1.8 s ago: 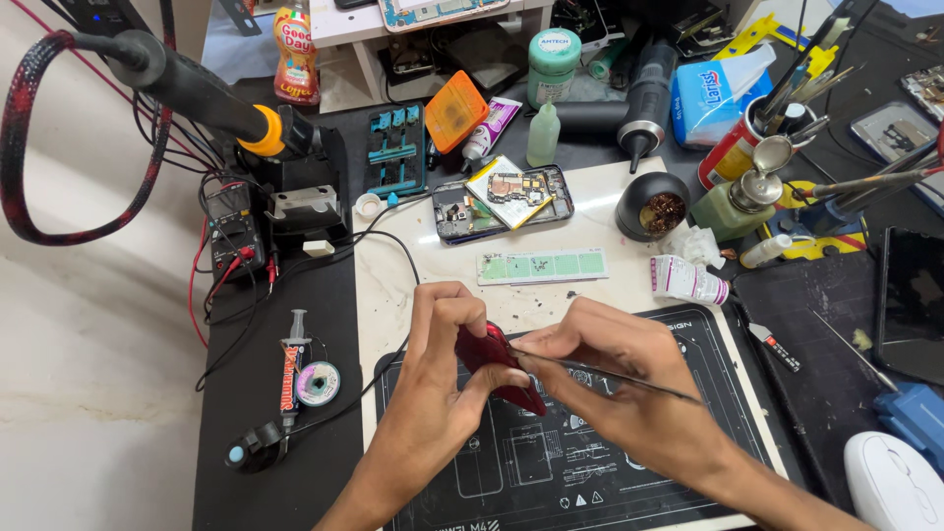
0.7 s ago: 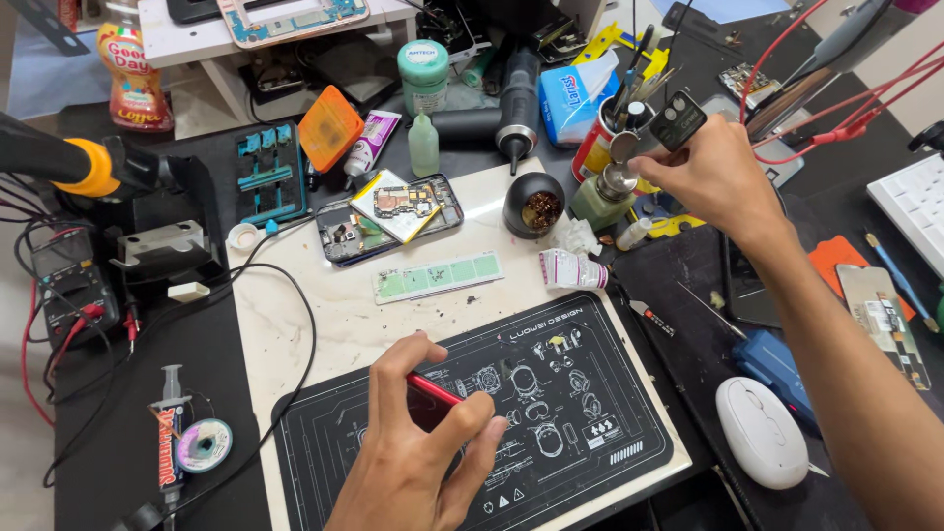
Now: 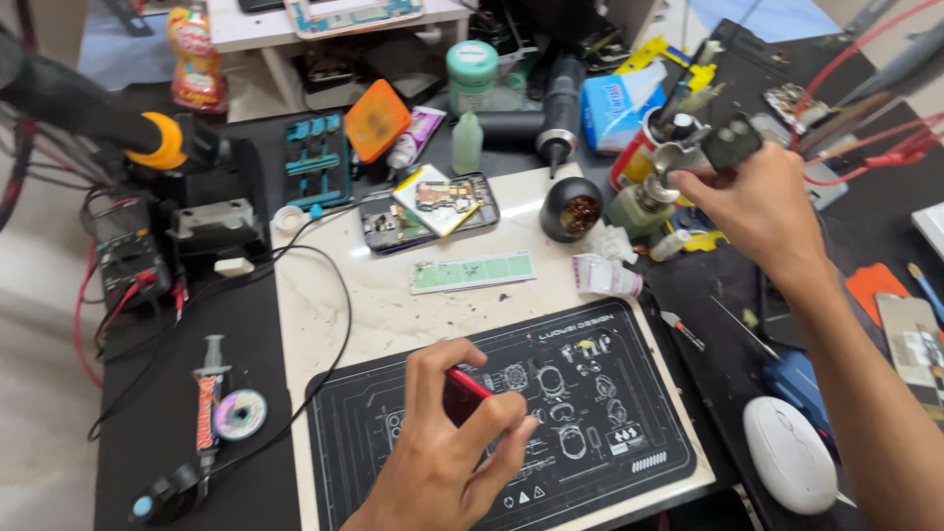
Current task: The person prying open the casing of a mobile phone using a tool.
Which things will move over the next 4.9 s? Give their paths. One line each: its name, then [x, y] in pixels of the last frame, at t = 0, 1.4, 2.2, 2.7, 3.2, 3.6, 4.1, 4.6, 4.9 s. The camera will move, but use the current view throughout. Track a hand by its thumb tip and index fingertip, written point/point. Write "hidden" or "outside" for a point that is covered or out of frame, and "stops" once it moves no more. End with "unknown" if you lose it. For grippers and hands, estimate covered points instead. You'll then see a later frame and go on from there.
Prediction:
red mobile phone: [465, 398] [511, 403] [499, 403] [502, 402] [503, 408] [491, 396] [472, 396] [461, 386] [445, 398]
metal pry tool with black handle: [717, 150] [662, 439] [636, 427] [644, 441] [621, 433] [669, 425] [762, 326] [796, 245] [757, 165]
left hand: [532, 429]/[520, 410] [550, 425]/[505, 375] [553, 427]/[494, 376] [558, 424]/[489, 370] [572, 431]/[506, 384] [548, 416]/[476, 364] [541, 414]/[528, 397] [527, 394]/[508, 366] [507, 421]/[495, 399]
right hand: [674, 177]/[684, 161] [579, 435]/[568, 392] [558, 425]/[550, 386] [558, 415]/[566, 390] [550, 413]/[543, 381] [573, 404]/[575, 383] [658, 323]/[656, 306] [705, 238]/[706, 227] [701, 179]/[702, 168]

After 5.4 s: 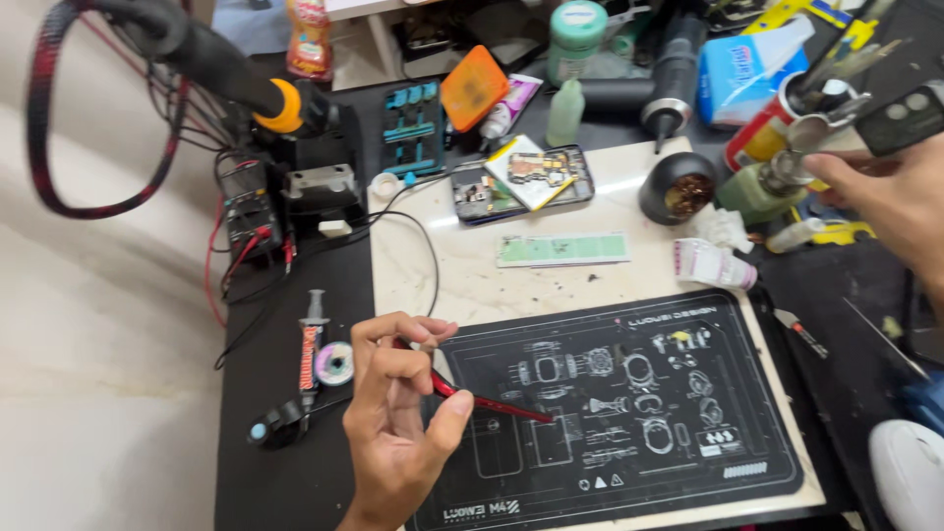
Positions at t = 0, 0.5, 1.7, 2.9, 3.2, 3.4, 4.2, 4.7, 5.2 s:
red mobile phone: [479, 401] [458, 407] [452, 410] [446, 414] [447, 415] [444, 413] [445, 407] [444, 411] [448, 416]
metal pry tool with black handle: [878, 130] [647, 479] [506, 478] [504, 483] [507, 483] [580, 467] [553, 474] [550, 474] [548, 485]
left hand: [466, 397]/[427, 391] [455, 411]/[420, 408] [449, 411]/[422, 414] [451, 417]/[423, 424] [452, 418]/[424, 425] [455, 420]/[428, 424] [448, 414]/[418, 421] [455, 420]/[424, 427] [420, 419]/[432, 425]
right hand: [810, 157]/[815, 145] [569, 442]/[573, 428] [476, 449]/[483, 434] [487, 456]/[492, 447] [486, 450]/[491, 434] [502, 451]/[494, 418] [505, 456]/[505, 438] [503, 452]/[503, 430] [491, 446]/[499, 430]

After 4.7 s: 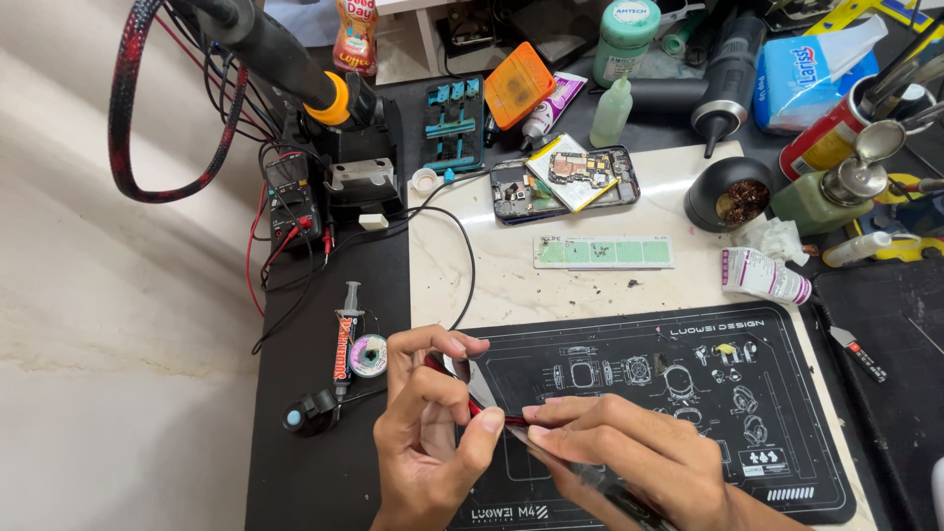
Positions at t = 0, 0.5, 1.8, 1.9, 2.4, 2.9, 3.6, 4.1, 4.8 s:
red mobile phone: [484, 407] [488, 412] [517, 409] [522, 411] [528, 420] [541, 419] [542, 422] [517, 406] [517, 431]
metal pry tool with black handle: [593, 479] [591, 491] [624, 490] [629, 494] [627, 499] [621, 511] [623, 505] [642, 494] [601, 507]
left hand: [493, 417]/[463, 422] [459, 414]/[471, 420] [566, 444]/[511, 395] [572, 445]/[520, 402] [577, 456]/[535, 418] [586, 461]/[550, 428] [585, 462]/[551, 432] [572, 441]/[531, 416] [574, 460]/[536, 449]
right hand: [544, 453]/[545, 431] [531, 446]/[542, 431] [578, 456]/[582, 446] [584, 467]/[588, 464] [588, 483]/[595, 472] [599, 491]/[598, 473] [602, 490]/[609, 478] [605, 475]/[620, 472] [589, 500]/[595, 476]

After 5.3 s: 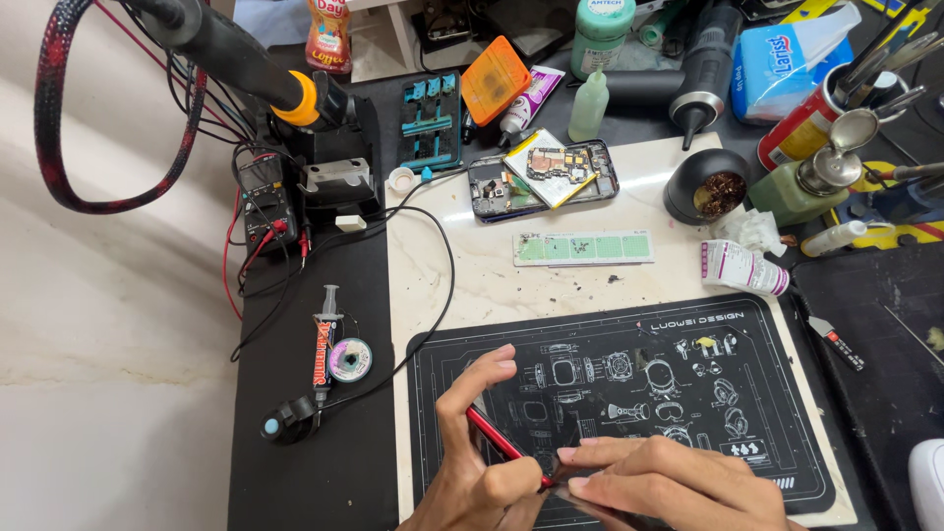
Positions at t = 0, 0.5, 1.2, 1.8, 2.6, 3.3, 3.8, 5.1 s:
red mobile phone: [513, 445] [522, 449] [544, 434] [549, 418] [530, 412] [531, 415] [534, 423] [498, 411]
metal pry tool with black handle: [597, 510] [575, 512] [640, 516] [701, 523] [919, 125] [903, 152] [695, 517] [618, 501]
left hand: [560, 461]/[534, 467] [555, 463]/[554, 472] [559, 459]/[577, 470] [550, 444]/[576, 447] [574, 445]/[554, 447] [577, 465]/[562, 461] [568, 463]/[558, 458] [516, 452]/[506, 437]
right hand: [581, 503]/[582, 481] [589, 508]/[588, 499] [609, 488]/[608, 469] [630, 485]/[630, 463] [865, 146]/[890, 139] [840, 158]/[857, 154] [649, 485]/[652, 476] [572, 468]/[569, 449]

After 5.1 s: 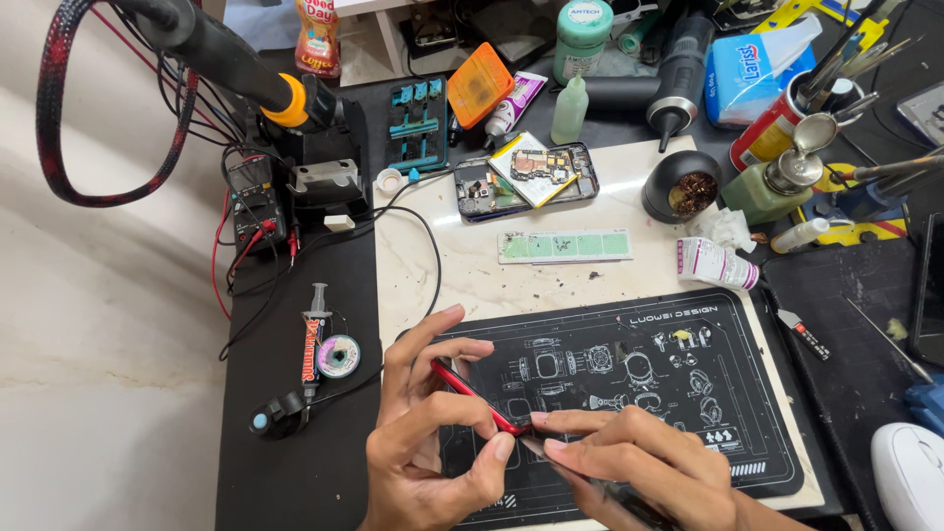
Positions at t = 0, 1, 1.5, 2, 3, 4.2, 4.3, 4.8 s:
red mobile phone: [487, 403] [492, 403] [492, 400] [496, 396] [486, 395] [628, 316] [634, 322] [609, 309]
metal pry tool with black handle: [605, 487] [608, 496] [613, 493] [614, 483] [608, 481] [868, 109] [864, 111] [862, 116]
left hand: [505, 443]/[495, 427] [512, 445]/[502, 429] [515, 447]/[506, 431] [520, 444]/[513, 424] [500, 432]/[493, 416] [617, 311]/[597, 291] [627, 314]/[607, 297] [615, 329]/[602, 307]
right hand: [560, 458]/[556, 437] [561, 463]/[559, 438] [566, 467]/[567, 443] [565, 467]/[568, 439] [555, 460]/[549, 432] [820, 142]/[842, 131] [816, 143]/[841, 136] [820, 141]/[834, 142]

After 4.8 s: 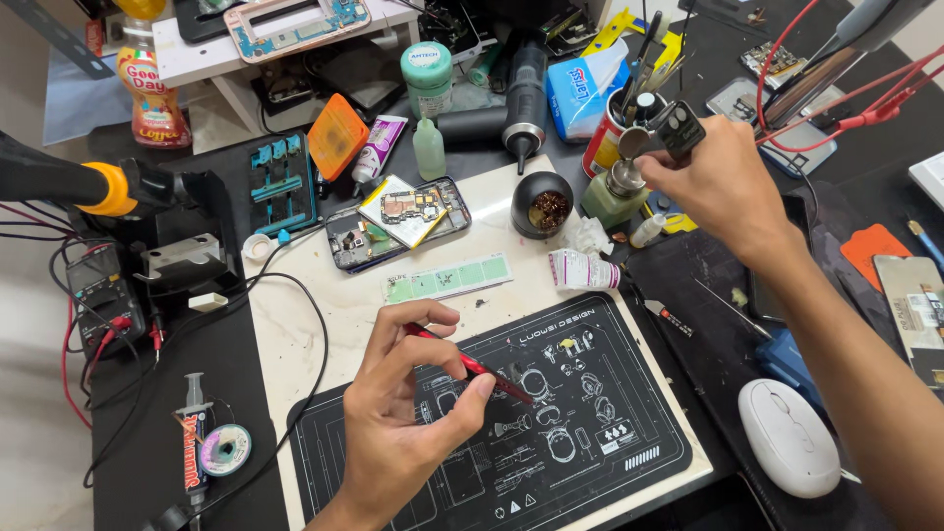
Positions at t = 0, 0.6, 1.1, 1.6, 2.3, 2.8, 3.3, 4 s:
red mobile phone: [475, 367] [464, 380] [456, 393] [462, 397] stops
metal pry tool with black handle: [671, 139] [654, 328] [595, 459] [584, 476] stops
left hand: [485, 386]/[466, 367] [470, 397]/[446, 386] [471, 421]/[454, 412] [479, 428]/[459, 420] [481, 431]/[463, 419] [482, 429]/[467, 419] stops
right hand: [645, 164]/[657, 162] [585, 336]/[573, 316] [530, 442]/[529, 415] [524, 446]/[527, 423] [524, 443]/[525, 424] [527, 451]/[530, 428] [528, 450]/[535, 430] [529, 455]/[538, 434]

